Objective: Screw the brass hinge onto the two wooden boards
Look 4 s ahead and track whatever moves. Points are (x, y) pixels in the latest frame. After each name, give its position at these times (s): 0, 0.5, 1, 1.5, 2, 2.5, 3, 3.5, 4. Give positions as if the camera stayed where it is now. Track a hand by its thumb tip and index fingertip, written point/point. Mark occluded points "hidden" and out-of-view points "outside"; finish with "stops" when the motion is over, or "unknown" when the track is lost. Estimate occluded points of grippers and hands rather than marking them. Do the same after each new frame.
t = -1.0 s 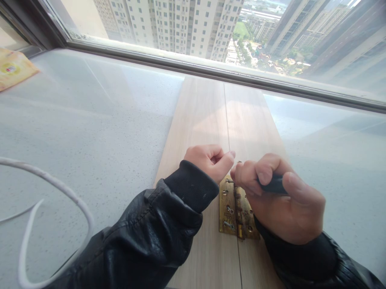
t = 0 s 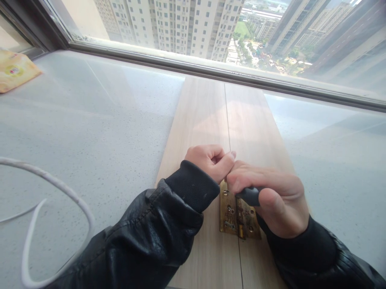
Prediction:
black-handled screwdriver: (248, 194) (251, 193) (252, 187) (252, 194) (258, 203) (256, 193) (251, 184) (249, 192) (254, 190)
right hand: (265, 193)/(235, 198) (264, 201)/(247, 184) (266, 192)/(249, 179) (274, 195)/(244, 196) (288, 180)/(248, 214) (269, 203)/(252, 187) (274, 190)/(250, 177) (273, 194)/(239, 195) (275, 197)/(247, 191)

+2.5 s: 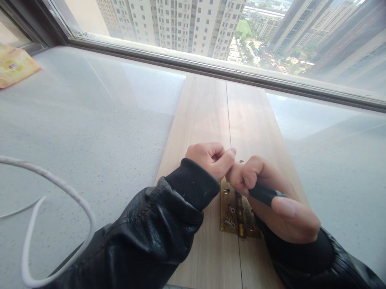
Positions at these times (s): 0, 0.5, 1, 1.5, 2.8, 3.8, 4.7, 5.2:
black-handled screwdriver: (258, 192) (253, 183) (251, 191) (257, 188) (263, 182) (249, 194) (255, 189) (251, 194)
right hand: (271, 201)/(254, 186) (277, 189)/(252, 175) (276, 193)/(240, 193) (278, 195)/(248, 190) (292, 188)/(255, 183) (289, 202)/(239, 201) (283, 198)/(242, 183) (269, 221)/(238, 180)

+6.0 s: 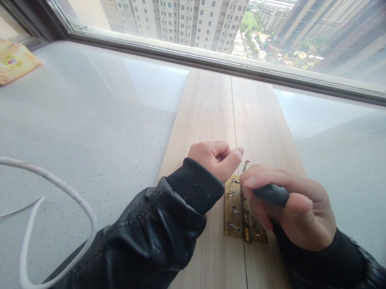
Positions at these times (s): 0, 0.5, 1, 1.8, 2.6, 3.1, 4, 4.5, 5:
black-handled screwdriver: (265, 193) (265, 194) (266, 198) (268, 195) (266, 190) (260, 201) (262, 198) (261, 191) (258, 202)
right hand: (302, 203)/(250, 185) (270, 219)/(259, 185) (297, 226)/(247, 190) (278, 223)/(264, 189) (295, 198)/(251, 179) (272, 236)/(243, 194) (251, 210)/(256, 185) (267, 200)/(247, 178) (240, 217)/(226, 188)

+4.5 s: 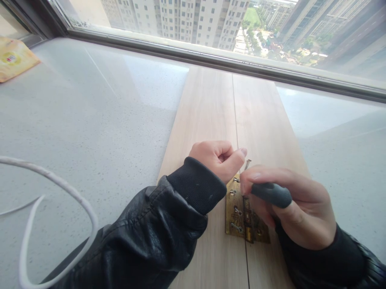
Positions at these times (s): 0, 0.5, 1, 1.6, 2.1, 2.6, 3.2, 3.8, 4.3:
black-handled screwdriver: (265, 192) (262, 203) (246, 211) (260, 196) (270, 191) (271, 182) (269, 192) (271, 197) (260, 204)
right hand: (271, 201)/(251, 178) (243, 218)/(229, 188) (241, 216)/(242, 200) (257, 207)/(250, 185) (269, 202)/(259, 178) (273, 191)/(283, 171) (257, 198)/(268, 177) (255, 210)/(246, 188) (253, 217)/(256, 193)

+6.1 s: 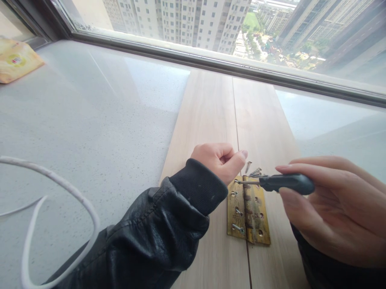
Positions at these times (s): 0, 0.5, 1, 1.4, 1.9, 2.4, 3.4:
black-handled screwdriver: (276, 183) (280, 201) (279, 196) (278, 192) (273, 186) (277, 184) (279, 178)
left hand: (249, 153)/(228, 171) (299, 193)/(283, 174) (305, 198)/(289, 179) (292, 180)/(257, 179) (268, 189)/(269, 170) (284, 202)/(262, 171) (275, 194)/(258, 168)
right hand: (279, 188)/(275, 171) (277, 199)/(265, 186) unknown

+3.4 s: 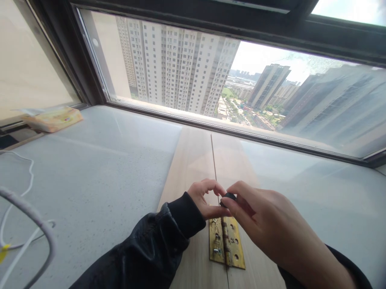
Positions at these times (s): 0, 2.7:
left hand: (232, 214)/(224, 197) (226, 188)/(219, 186)

